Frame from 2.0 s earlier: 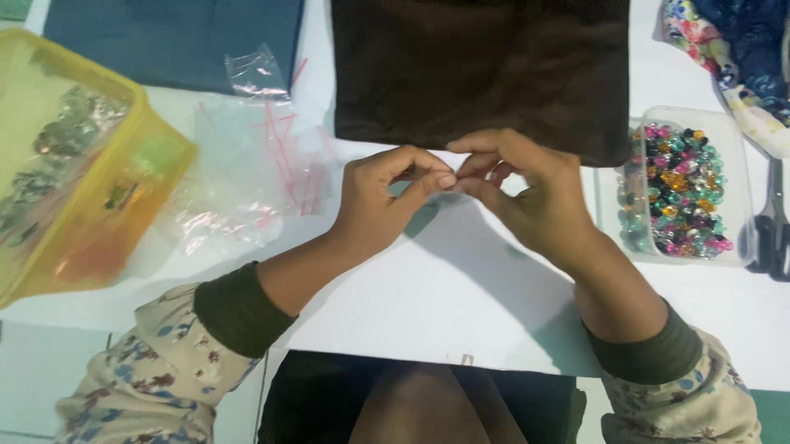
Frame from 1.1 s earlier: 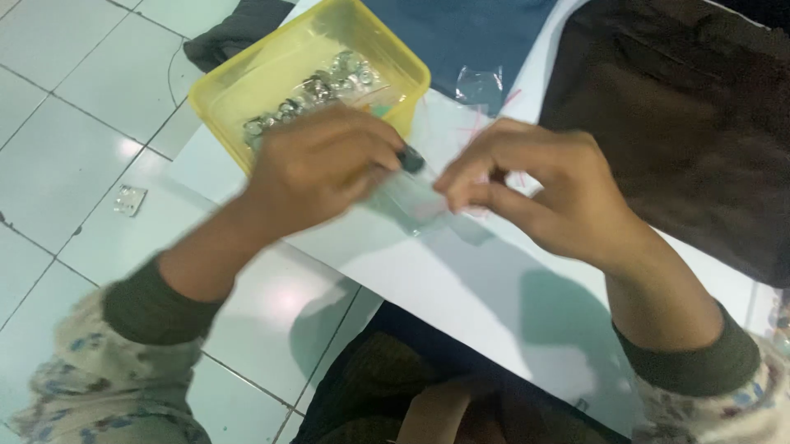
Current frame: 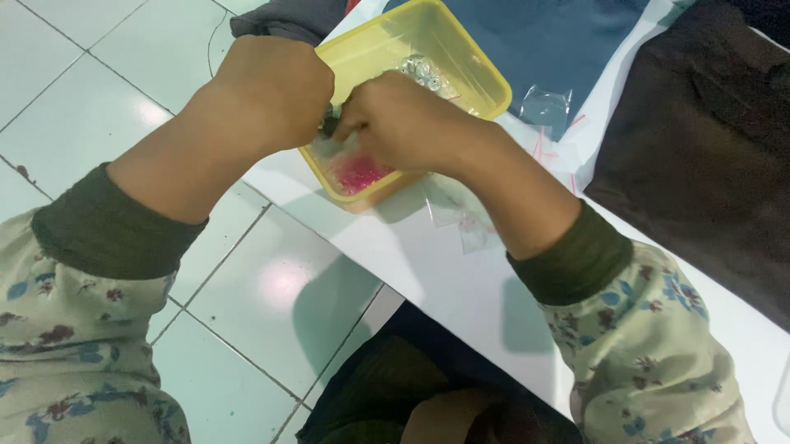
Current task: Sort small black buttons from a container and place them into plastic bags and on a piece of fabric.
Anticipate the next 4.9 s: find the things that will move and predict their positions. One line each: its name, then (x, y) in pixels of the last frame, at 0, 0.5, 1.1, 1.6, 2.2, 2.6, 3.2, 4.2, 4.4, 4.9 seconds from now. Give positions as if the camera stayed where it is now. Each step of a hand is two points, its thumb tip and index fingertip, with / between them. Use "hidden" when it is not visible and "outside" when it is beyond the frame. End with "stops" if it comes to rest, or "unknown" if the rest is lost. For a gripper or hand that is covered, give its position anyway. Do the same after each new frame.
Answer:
small zip bag filled with dark buttons: (328, 128) (361, 135) hidden hidden hidden hidden hidden hidden hidden hidden
left hand: (286, 107)/(292, 120) (484, 152)/(496, 156) outside outside outside outside outside outside outside outside
right hand: (380, 141)/(339, 148) (582, 187)/(565, 182) outside outside outside outside outside outside outside outside

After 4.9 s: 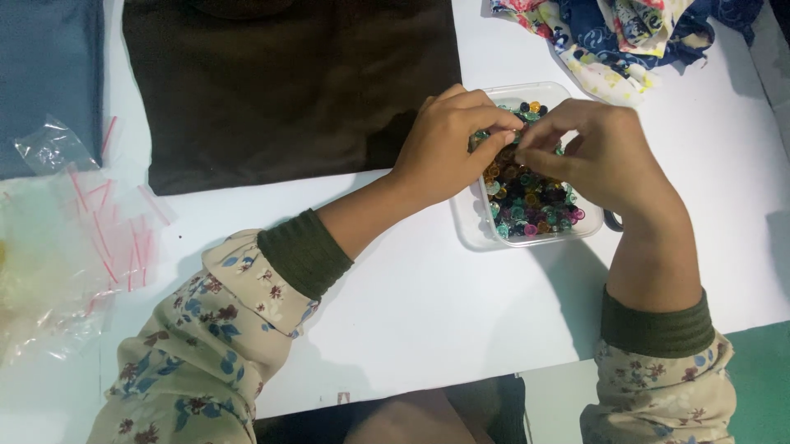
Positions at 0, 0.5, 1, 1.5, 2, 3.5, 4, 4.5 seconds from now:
small dark round button: hidden (433, 158) (341, 192) (333, 180) (332, 190) stops
small black round button: hidden (441, 157) (352, 192) (350, 179) stops
left hand: (508, 131)/(521, 127) (428, 160)/(436, 150) (329, 196)/(336, 195) (327, 190)/(332, 176) (475, 193)/(481, 188) (490, 177)/(487, 184) (485, 170)/(491, 174) (476, 165)/(488, 179)
right hand: (521, 156)/(519, 147) (441, 160)/(442, 152) (355, 197)/(345, 189) (360, 192)/(345, 182) (520, 134)/(520, 129) (503, 214)/(506, 215) (524, 195)/(520, 184) (521, 207)/(511, 215)

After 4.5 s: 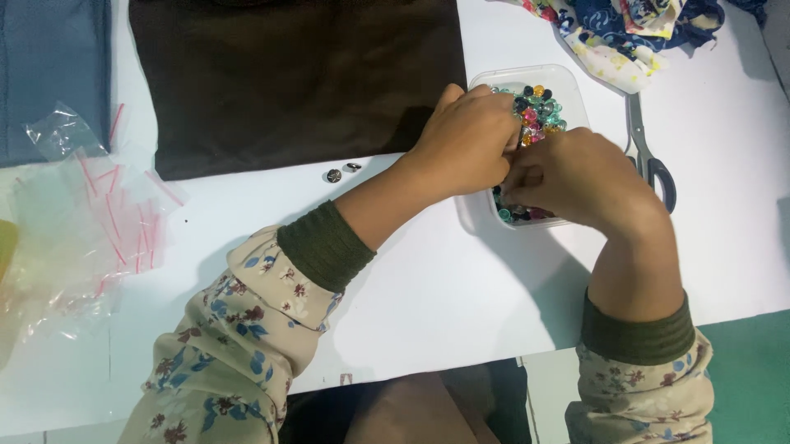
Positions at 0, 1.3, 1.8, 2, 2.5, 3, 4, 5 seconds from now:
left hand: (478, 148)/(490, 162) (316, 197)/(316, 195) (359, 199)/(352, 186) (445, 205)/(447, 201) (485, 179)/(494, 198) (491, 177)/(499, 196) (487, 146)/(497, 164) (499, 139)/(509, 129)
right hand: (524, 190)/(514, 198) (356, 179)/(357, 176) (404, 166)/(401, 152) (490, 132)/(494, 124) (544, 169)/(524, 162) (536, 167)/(524, 166) (513, 178)/(526, 177) (517, 129)/(516, 127)

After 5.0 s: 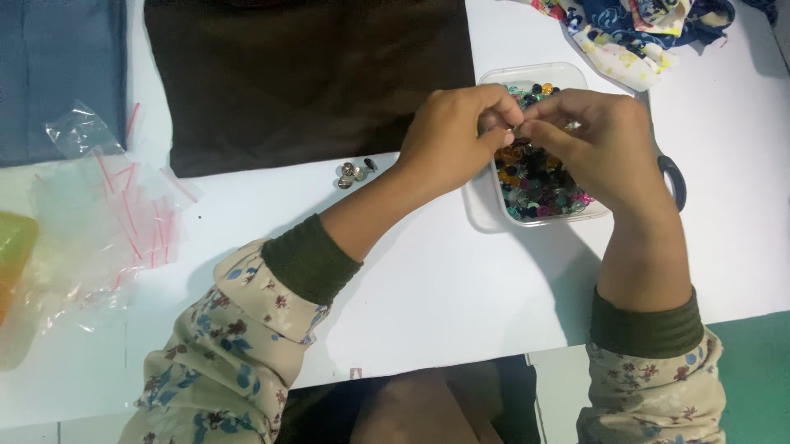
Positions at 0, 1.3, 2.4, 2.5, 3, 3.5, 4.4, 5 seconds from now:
left hand: (507, 135)/(517, 125) (330, 197)/(339, 190) (513, 195)/(520, 200) (510, 202)/(507, 209) (501, 168)/(518, 180) (514, 197)/(532, 193) (506, 171)/(513, 189) (510, 201)/(500, 196)
right hand: (525, 125)/(524, 124) (372, 182)/(364, 174) (551, 205)/(547, 171) (556, 207)/(543, 166) (560, 161)/(543, 146) (575, 156)/(553, 134) (566, 172)/(559, 177) (529, 201)/(539, 201)

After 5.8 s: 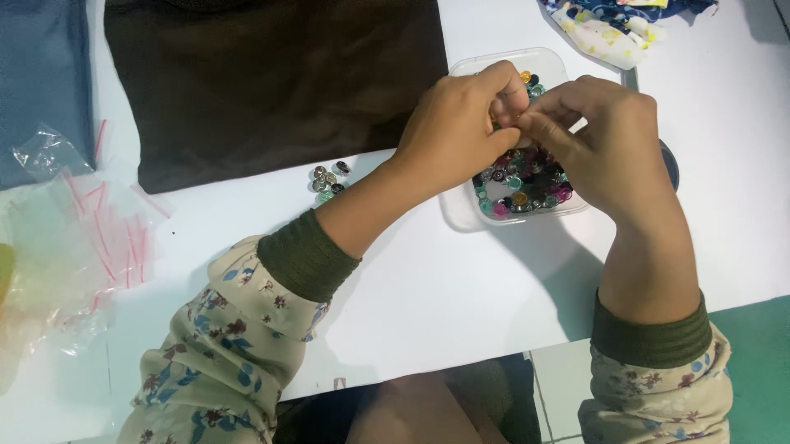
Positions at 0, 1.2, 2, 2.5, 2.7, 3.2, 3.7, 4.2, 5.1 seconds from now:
small dark shiny button: hidden hidden (498, 125) (502, 134) (504, 136) (444, 164) (386, 191) (329, 217) (329, 217)
small black round button: hidden hidden hidden hidden hidden (461, 123) (338, 195) (346, 192) (346, 192)
left hand: (516, 135)/(513, 112) (497, 132)/(503, 130) (486, 127)/(510, 131) (494, 135)/(507, 140) (493, 137)/(509, 137) (433, 134)/(441, 133) (312, 221)/(317, 199) (232, 190)/(214, 167) (130, 253)/(123, 216)
right hand: (521, 116)/(526, 122) (530, 130)/(517, 120) (526, 159)/(515, 140) (532, 144)/(523, 144) (539, 136)/(520, 129) (465, 126)/(463, 133) (336, 202)/(330, 200) (319, 153)/(320, 146) (151, 221)/(152, 219)

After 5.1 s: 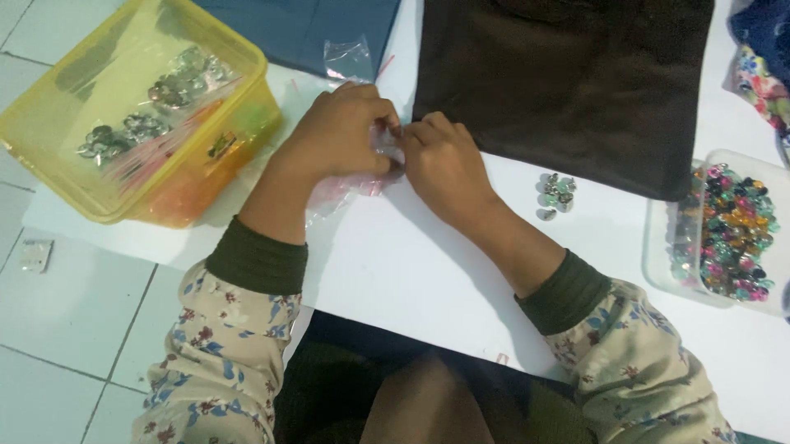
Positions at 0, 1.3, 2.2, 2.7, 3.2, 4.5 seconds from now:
clear zip bag with red seal: (377, 160) (526, 163) (514, 196) (510, 200) (506, 175) (510, 180)
left hand: (384, 166)/(393, 135) (540, 151)/(538, 147) (530, 185)/(512, 174) (548, 190)/(557, 166) (533, 176)/(533, 128) (536, 182)/(533, 128)
right hand: (411, 149)/(411, 148) (540, 164)/(555, 135) (520, 191)/(539, 175) (539, 188)/(531, 179) (557, 174)/(554, 168) (568, 171)/(565, 164)

